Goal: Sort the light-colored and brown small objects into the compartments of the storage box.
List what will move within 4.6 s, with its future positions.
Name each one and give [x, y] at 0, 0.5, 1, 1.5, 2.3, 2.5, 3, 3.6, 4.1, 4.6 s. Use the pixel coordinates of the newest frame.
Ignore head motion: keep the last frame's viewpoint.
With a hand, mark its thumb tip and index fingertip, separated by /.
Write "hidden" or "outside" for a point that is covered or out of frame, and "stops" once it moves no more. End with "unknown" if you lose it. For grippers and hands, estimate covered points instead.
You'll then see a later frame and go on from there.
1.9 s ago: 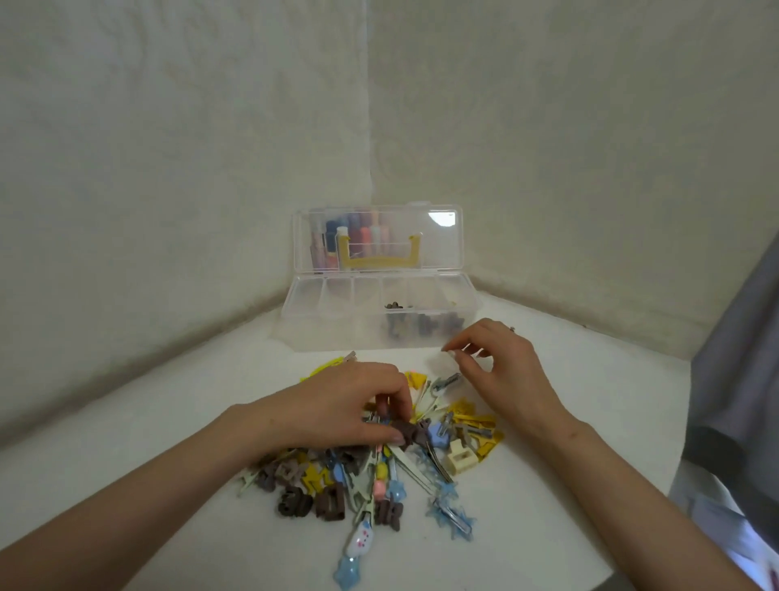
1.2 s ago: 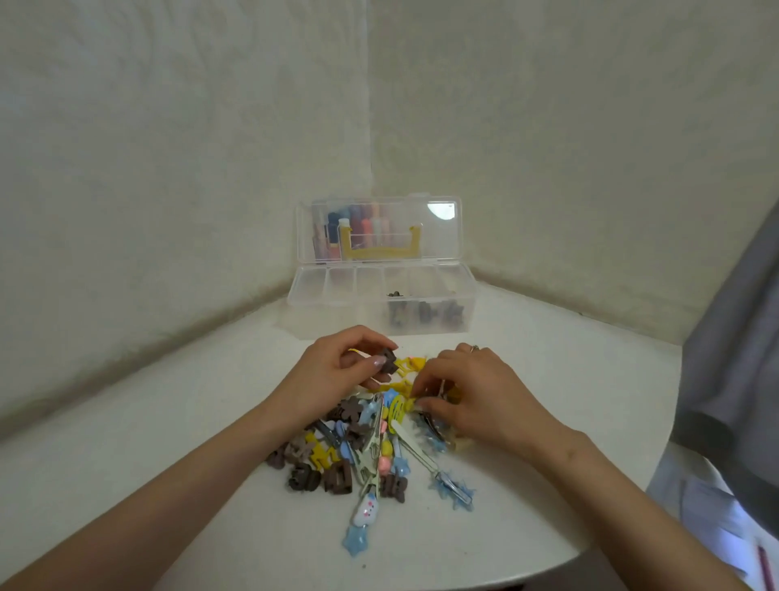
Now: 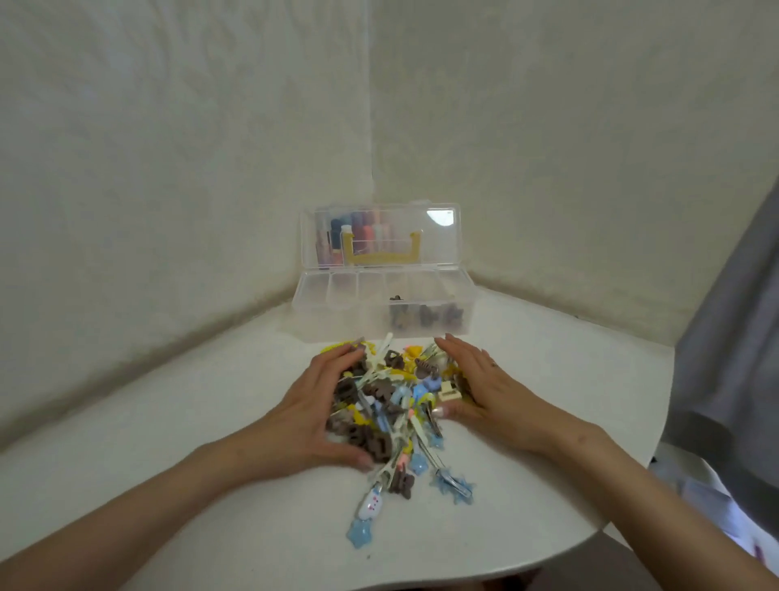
pile of assorted hair clips: [392, 402] [401, 377] [411, 369] [411, 381] [410, 388] stops
dark brown square claw clip: [393, 359] [413, 345] hidden hidden [418, 349] [426, 344] [437, 283] hidden hidden hidden
small taupe claw clip: hidden hidden hidden hidden hidden hidden hidden hidden [457, 335] [454, 271]
brown butterfly claw clip: [402, 483] [442, 442] stops
left hand: [382, 470]/[370, 347] [375, 528]/[381, 379] [435, 419]/[396, 315] [402, 329]/[410, 317] [411, 345]/[411, 341] [407, 343]/[408, 341] [410, 340]/[409, 335] [457, 325]/[458, 308] [462, 330]/[455, 316] [466, 267]/[451, 259]
right hand: [428, 404]/[433, 336] [449, 522]/[430, 371] [431, 385]/[438, 319] [418, 339]/[403, 327] [420, 355]/[418, 339] [423, 353]/[413, 337] [441, 287]/[434, 269] [506, 301]/[491, 290] [502, 315]/[485, 309] [503, 314]/[488, 308]

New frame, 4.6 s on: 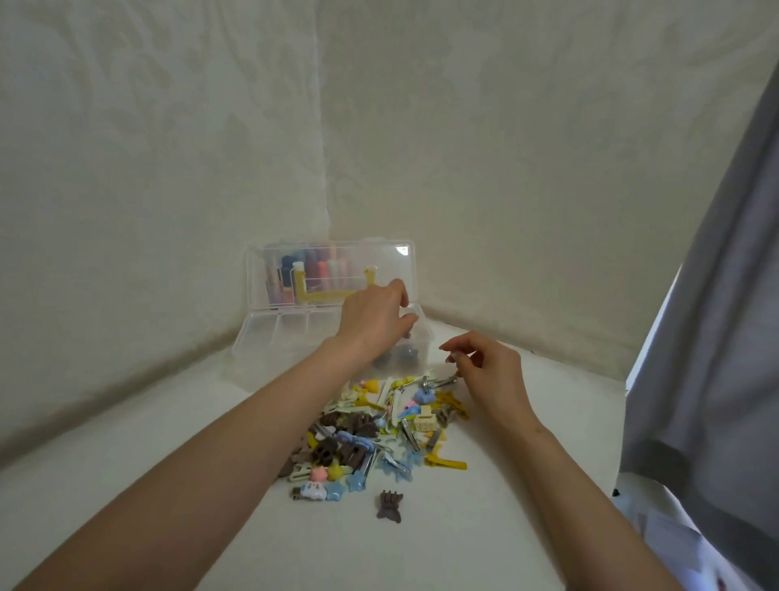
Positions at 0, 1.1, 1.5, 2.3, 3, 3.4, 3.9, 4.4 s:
small taupe claw clip: [408, 310] [402, 329] stops
beige flower claw clip: hidden [393, 370] [392, 362] [348, 340] [348, 340] [348, 340] [348, 340] hidden
small dark brown claw clip: hidden hidden hidden [310, 381] [333, 379] [377, 338] stops
brown flower claw clip: hidden hidden hidden hidden hidden hidden [310, 401] [350, 336]
left hand: [419, 307]/[404, 297] [384, 363]/[381, 366] [319, 371]/[324, 374] [316, 398]/[312, 390] [324, 373]/[327, 365] [296, 372]/[308, 361] [303, 381]/[310, 368] [308, 387]/[314, 382]
right hand: [458, 354]/[442, 349] [384, 389]/[382, 360] [383, 378]/[389, 360] [374, 333]/[358, 328] [335, 380]/[336, 368] [375, 329]/[366, 328] [300, 410]/[301, 386] [352, 341]/[353, 329]

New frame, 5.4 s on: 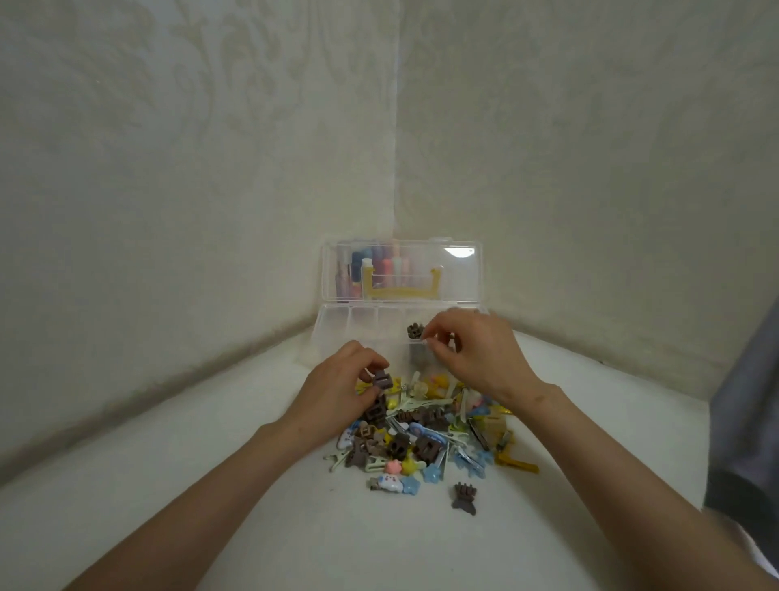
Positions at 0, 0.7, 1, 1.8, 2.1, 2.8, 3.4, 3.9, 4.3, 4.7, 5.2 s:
brown openwork claw clip: [382, 380] [395, 355] [443, 306] hidden hidden [447, 329] stops
cream flower claw clip: hidden [427, 387] [434, 387] [434, 330] [416, 330] [419, 351] stops
taupe flower claw clip: hidden hidden hidden hidden hidden [352, 402] [352, 401] [354, 371] [360, 374] [371, 375] [384, 350]
dark brown triangular claw clip: hidden hidden hidden hidden hidden hidden hidden [383, 396] [386, 391] [415, 376] [458, 341]
left hand: [381, 383]/[390, 365] [398, 359]/[398, 346] [452, 308]/[443, 296] [362, 379]/[369, 373] [351, 388]/[360, 384] [339, 423]/[337, 414] [358, 399]/[365, 393] [353, 362]/[357, 367] [356, 378]/[364, 372] [367, 372]/[366, 372] [380, 356]/[387, 343]
right hand: [426, 339]/[423, 340] [426, 389]/[435, 384] [431, 392]/[441, 387] [437, 333]/[441, 330] [419, 321]/[425, 314] [431, 370]/[420, 366] [397, 385]/[387, 377] [384, 395]/[371, 378] [385, 388]/[392, 383] [416, 379]/[413, 367] [464, 344]/[451, 332]

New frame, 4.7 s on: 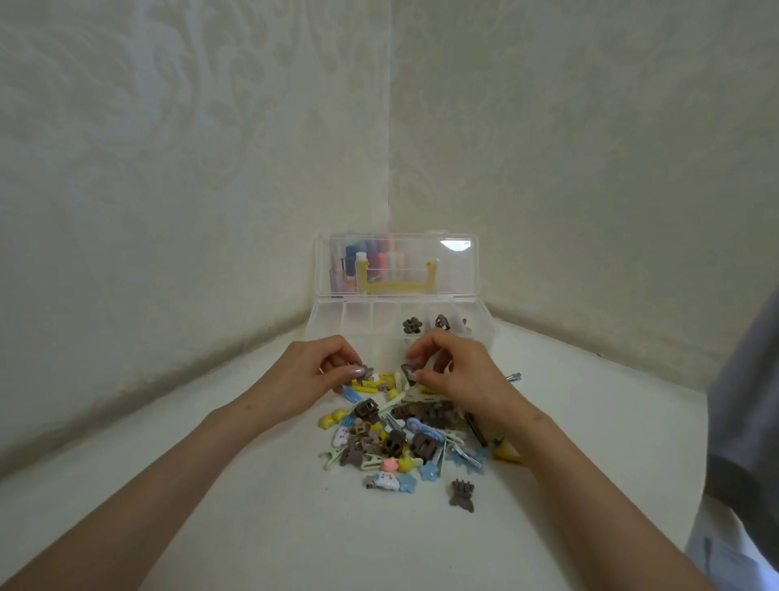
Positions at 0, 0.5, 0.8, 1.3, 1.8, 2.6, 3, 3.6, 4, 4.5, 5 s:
taupe flower claw clip: [365, 372] [378, 346] [415, 312] [416, 325] [416, 325] [416, 325] [416, 325] [416, 325] [416, 325] [416, 325] hidden
dark brown triangular claw clip: [410, 372] [454, 336] [460, 329] [471, 317] [481, 304] [473, 347] hidden hidden hidden hidden hidden
taupe flower claw clip: hidden hidden hidden hidden hidden [422, 413] [421, 407] [422, 385] [426, 365] [421, 361] [416, 325]
brown flower claw clip: hidden hidden hidden hidden hidden [439, 416] [439, 416] [446, 391] [451, 366] [456, 364] [463, 348]
left hand: [361, 369]/[361, 369] [375, 352]/[382, 339] [417, 313]/[412, 306] [401, 322]/[406, 317] [381, 334]/[388, 332] [390, 342]/[394, 339] [436, 404]/[442, 397] [425, 378]/[421, 378] [427, 377]/[427, 358] [426, 370]/[425, 353] [411, 314]/[414, 301]
right hand: [411, 375]/[408, 362] [460, 338]/[447, 327] [468, 332]/[460, 315] [479, 329]/[474, 312] [490, 313]/[494, 300] [495, 309]/[490, 300] [443, 344]/[435, 342] [440, 396]/[445, 391] [452, 363]/[448, 373] [459, 359]/[456, 363] [469, 346]/[465, 344]

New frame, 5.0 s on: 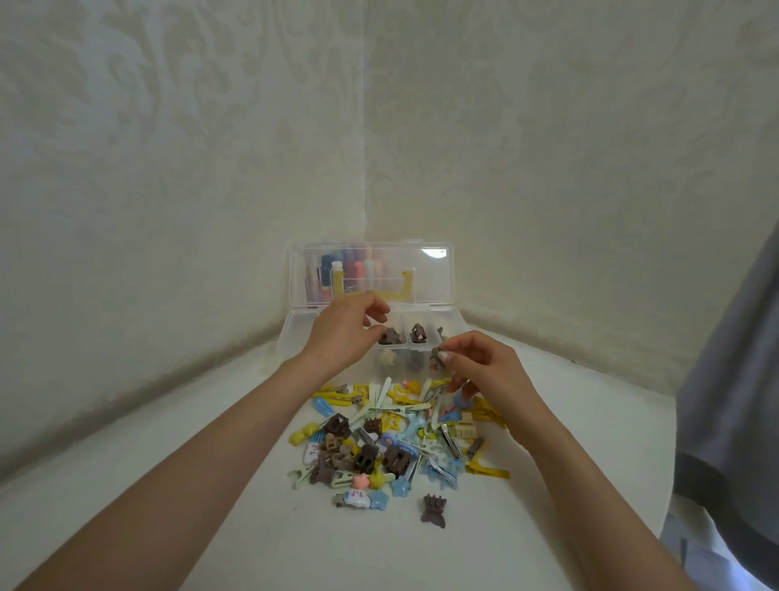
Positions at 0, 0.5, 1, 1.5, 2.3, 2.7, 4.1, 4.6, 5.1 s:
brown flower claw clip: [437, 358] [436, 358] [437, 355] [403, 310] [386, 325] stops
brown rectangular claw clip: [397, 459] [397, 459] [397, 459] [397, 459] [397, 459] [397, 459] [423, 391] [421, 328] [417, 334]
dark brown claw clip: [365, 457] [365, 457] [365, 457] [365, 457] [365, 457] [365, 457] [373, 438] [376, 376] [380, 381]
left hand: [385, 324]/[389, 311] [358, 325]/[399, 317] [355, 326]/[392, 323] [346, 321]/[363, 318] [357, 320]/[372, 323] [385, 393]/[388, 390] [381, 437]/[374, 428] [371, 379]/[381, 368] [378, 380]/[377, 375]
right hand: [442, 356]/[439, 354] [442, 356]/[439, 354] [442, 355]/[441, 351] [405, 307]/[405, 303] [409, 304]/[407, 310] [411, 394]/[407, 394] [419, 387]/[428, 387] [427, 326]/[417, 308] [378, 398]/[376, 371]

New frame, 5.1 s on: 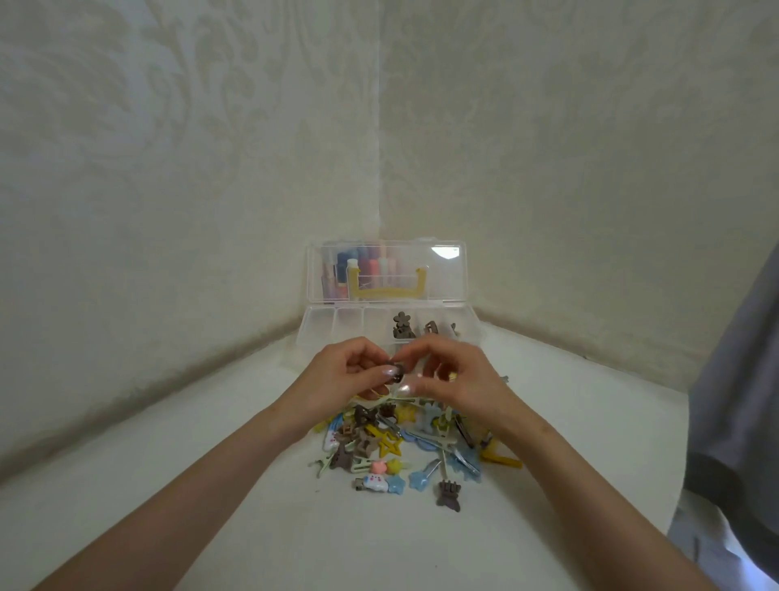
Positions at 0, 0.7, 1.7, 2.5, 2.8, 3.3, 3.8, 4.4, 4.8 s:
dark brown claw clip: [397, 372] [472, 303] [460, 331] [460, 331] [460, 331] [460, 331] [460, 331] hidden hidden
small brown claw clip: [386, 412] [386, 412] [386, 412] [386, 412] [388, 409] [418, 373] [461, 332] stops
dark brown square claw clip: [364, 416] [364, 416] [364, 416] [364, 416] [363, 417] [378, 392] [394, 380] [429, 319] [431, 325]
left hand: [395, 372]/[394, 367] [376, 321]/[381, 320] [398, 310]/[401, 309] [386, 374]/[388, 373] [373, 429]/[372, 409] [379, 397]/[391, 382] [397, 391]/[394, 377] [437, 314]/[425, 297] [407, 332]/[409, 321]
right hand: [395, 387]/[393, 362] [466, 307]/[468, 294] [481, 326]/[471, 320] [398, 387]/[390, 382] [390, 411]/[384, 400] [416, 375]/[419, 372] [475, 311]/[473, 300] [495, 318]/[487, 315] [473, 322]/[462, 320]

